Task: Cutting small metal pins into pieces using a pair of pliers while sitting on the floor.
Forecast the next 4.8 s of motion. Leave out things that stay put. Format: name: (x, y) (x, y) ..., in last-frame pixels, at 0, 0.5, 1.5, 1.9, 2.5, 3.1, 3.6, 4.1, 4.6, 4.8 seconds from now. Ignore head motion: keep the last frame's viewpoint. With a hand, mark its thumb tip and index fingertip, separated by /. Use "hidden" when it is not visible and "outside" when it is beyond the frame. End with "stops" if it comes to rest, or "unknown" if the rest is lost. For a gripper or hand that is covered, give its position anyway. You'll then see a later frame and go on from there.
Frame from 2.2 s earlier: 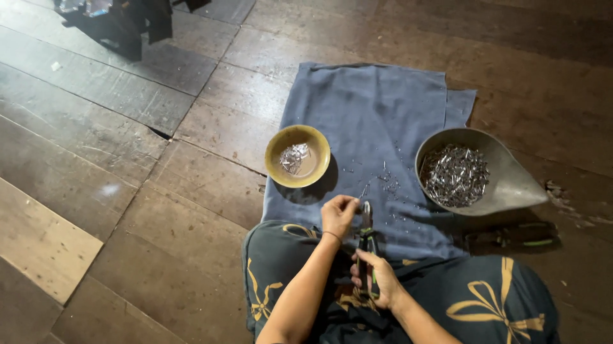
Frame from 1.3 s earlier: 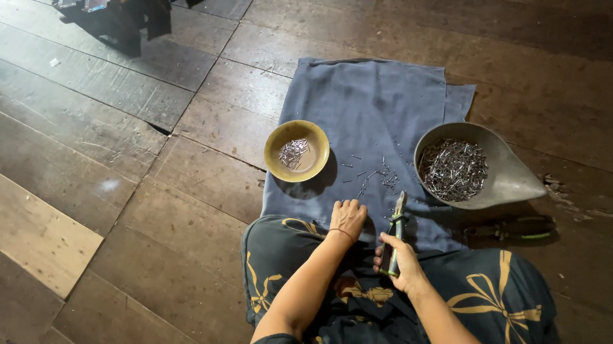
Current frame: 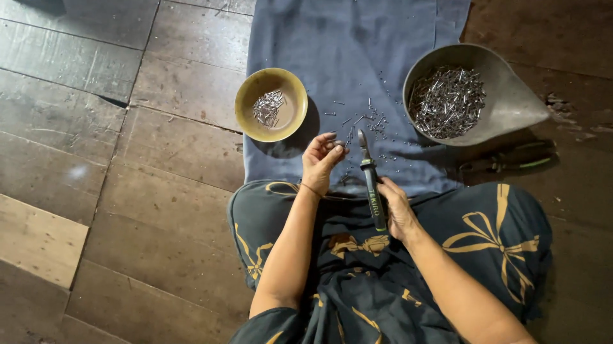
black and green cutting pliers: (371, 178) (384, 170) (387, 167) (386, 167) (384, 168) (383, 169) (376, 169) (364, 178) (370, 175) (371, 175)
small metal pin: (337, 144) (333, 149) (327, 156) hidden hidden hidden (340, 144) (343, 144) (346, 143) (350, 145)
left hand: (340, 148)/(334, 135) (349, 159)/(349, 147) (321, 167)/(323, 165) (333, 166)/(326, 160) (331, 168)/(331, 162) (347, 150)/(342, 149) (343, 144)/(342, 143) (340, 146)/(344, 144) (337, 143)/(344, 140) (355, 151)/(351, 141)
right hand: (377, 183)/(371, 178) (385, 179)/(377, 181) (389, 175)/(379, 177) (386, 173)/(378, 180) (386, 175)/(383, 180) (389, 179)/(386, 183) (384, 177)/(379, 176) (362, 189)/(365, 181) (379, 173)/(358, 183) (380, 174)/(357, 184)

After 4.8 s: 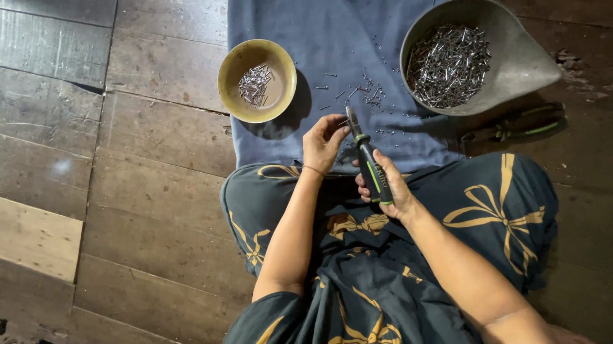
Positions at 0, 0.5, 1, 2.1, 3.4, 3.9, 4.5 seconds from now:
black and green cutting pliers: (367, 153) (361, 159) (359, 164) (364, 158) (360, 159) (359, 161) (396, 145)
left hand: (349, 128)/(344, 117) (347, 126)/(347, 124) (348, 130)/(349, 130) (346, 126)/(348, 126) (348, 128)/(345, 124) (350, 130)/(348, 127) (292, 106)/(277, 97)
right hand: (376, 151)/(353, 163) (380, 148)/(344, 167) (348, 171)/(341, 183) (372, 165)/(364, 158) (373, 156)/(348, 162) (346, 170)/(345, 183) (379, 156)/(381, 165)

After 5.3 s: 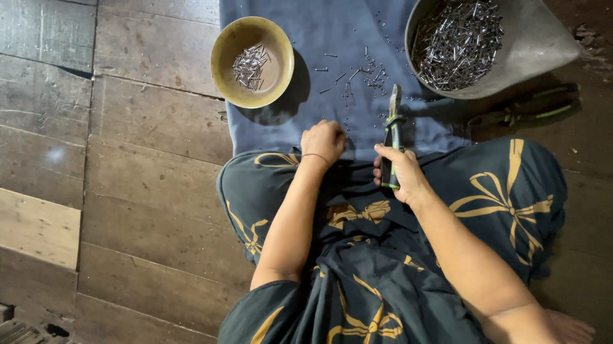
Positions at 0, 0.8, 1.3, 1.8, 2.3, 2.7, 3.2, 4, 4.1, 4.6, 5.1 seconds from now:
black and green cutting pliers: (393, 134) (372, 136) (361, 142) (366, 143) (360, 145) (358, 149) (358, 157) (359, 147) stops
small metal pin: hidden (333, 105) (337, 110) (343, 110) (345, 112) (348, 114) (351, 120) (338, 116) (338, 115) (345, 112) (351, 114)
left hand: (342, 137)/(340, 136) (332, 106)/(333, 102) (341, 113)/(339, 108) (349, 119)/(341, 103) (344, 113)/(342, 110) (346, 113)/(345, 112) (349, 120)/(349, 121) (343, 118)/(344, 114) (342, 117)/(343, 113) (346, 114)/(344, 110) (349, 114)/(345, 113)
right hand: (374, 147)/(376, 155) (382, 145)/(374, 139) (363, 153)/(368, 142) (376, 137)/(354, 150) (386, 133)/(343, 150) (352, 151)/(341, 171) (345, 165)/(347, 177) (363, 161)/(369, 143) (363, 161)/(368, 144) (366, 147)/(347, 153) (365, 145)/(342, 154)

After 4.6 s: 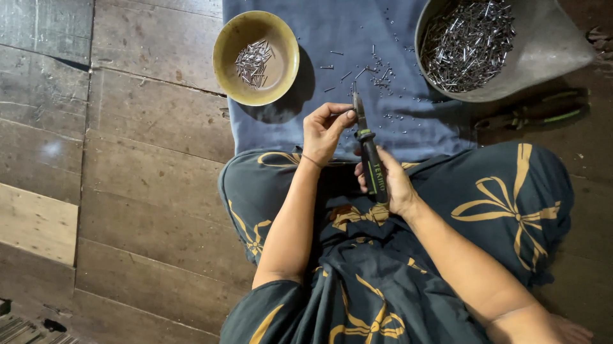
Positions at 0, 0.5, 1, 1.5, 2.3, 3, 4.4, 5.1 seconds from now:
black and green cutting pliers: (368, 147) (366, 149) (365, 156) (365, 155) (396, 147) (422, 147) (375, 124) (375, 116)
left hand: (354, 113)/(352, 109) (357, 114)/(353, 112) (359, 117)/(357, 118) (316, 100)/(317, 103) (344, 160)/(336, 158) (308, 123)/(310, 121) (348, 89)/(349, 85) (350, 88)/(346, 77)
right hand: (374, 147)/(354, 153) (373, 145)/(348, 154) (349, 171)/(348, 179) (351, 168)/(351, 175) (382, 157)/(386, 163) (411, 149)/(408, 155) (374, 132)/(382, 117) (388, 110)/(360, 122)

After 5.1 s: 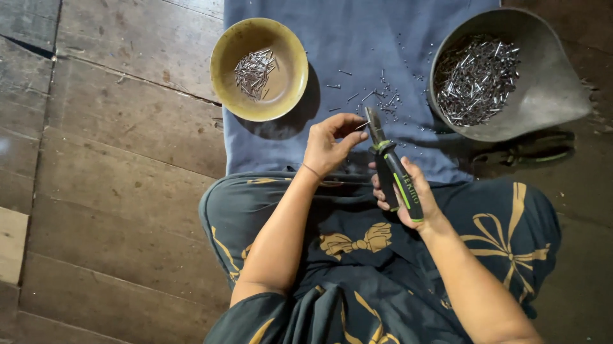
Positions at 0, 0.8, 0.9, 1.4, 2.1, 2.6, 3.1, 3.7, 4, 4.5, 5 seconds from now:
black and green cutting pliers: (389, 162) (378, 168) (376, 169) (378, 163) (372, 164) (372, 170) (403, 155) (409, 151) (407, 149) (379, 164) (386, 158)
small metal pin: hidden hidden hidden hidden hidden hidden (332, 142) (347, 132) (353, 127) (351, 123) (362, 123)
left hand: (367, 133)/(363, 120) (363, 130)/(363, 125) (364, 130)/(363, 126) (363, 126)/(362, 126) (367, 130)/(364, 130) (365, 131)/(365, 134) (297, 91)/(286, 84) (334, 157)/(335, 150) (352, 129)/(353, 121) (351, 125)/(345, 98) (357, 129)/(354, 106)
right hand: (404, 160)/(371, 166) (381, 179)/(386, 158) (380, 176)/(381, 157) (406, 161)/(369, 171) (381, 171)/(357, 171) (358, 191)/(353, 186) (390, 170)/(382, 167) (393, 165)/(387, 163) (416, 151)/(394, 150) (377, 173)/(382, 154) (396, 160)/(380, 161)

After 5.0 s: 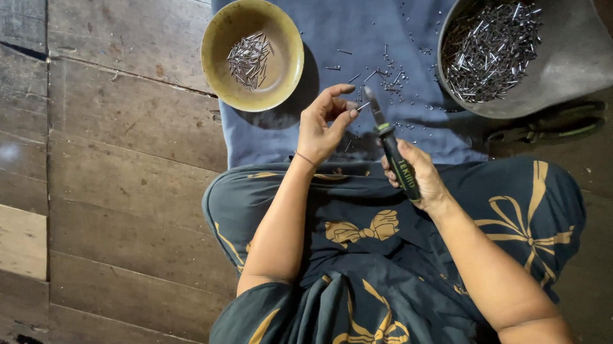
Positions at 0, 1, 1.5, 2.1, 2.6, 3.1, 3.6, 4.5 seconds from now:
black and green cutting pliers: (390, 142) (378, 149) (376, 157) (384, 149) (381, 148) (382, 147) (379, 156) (424, 131)
small metal pin: (362, 107) (371, 112) (369, 114) (364, 110) (368, 109) (372, 111) (373, 114) hidden
left hand: (357, 113)/(353, 88) (370, 112)/(367, 108) (367, 113)/(366, 115) (368, 111)/(368, 112) (367, 110)/(366, 107) (371, 113)/(367, 107) (372, 113)/(369, 112) (341, 124)/(340, 116)
right hand: (401, 144)/(384, 145) (385, 150)/(357, 161) (362, 171)/(361, 177) (394, 156)/(385, 140) (389, 157)/(376, 152) (401, 146)/(367, 143) (364, 170)/(361, 177) (404, 149)/(402, 146)

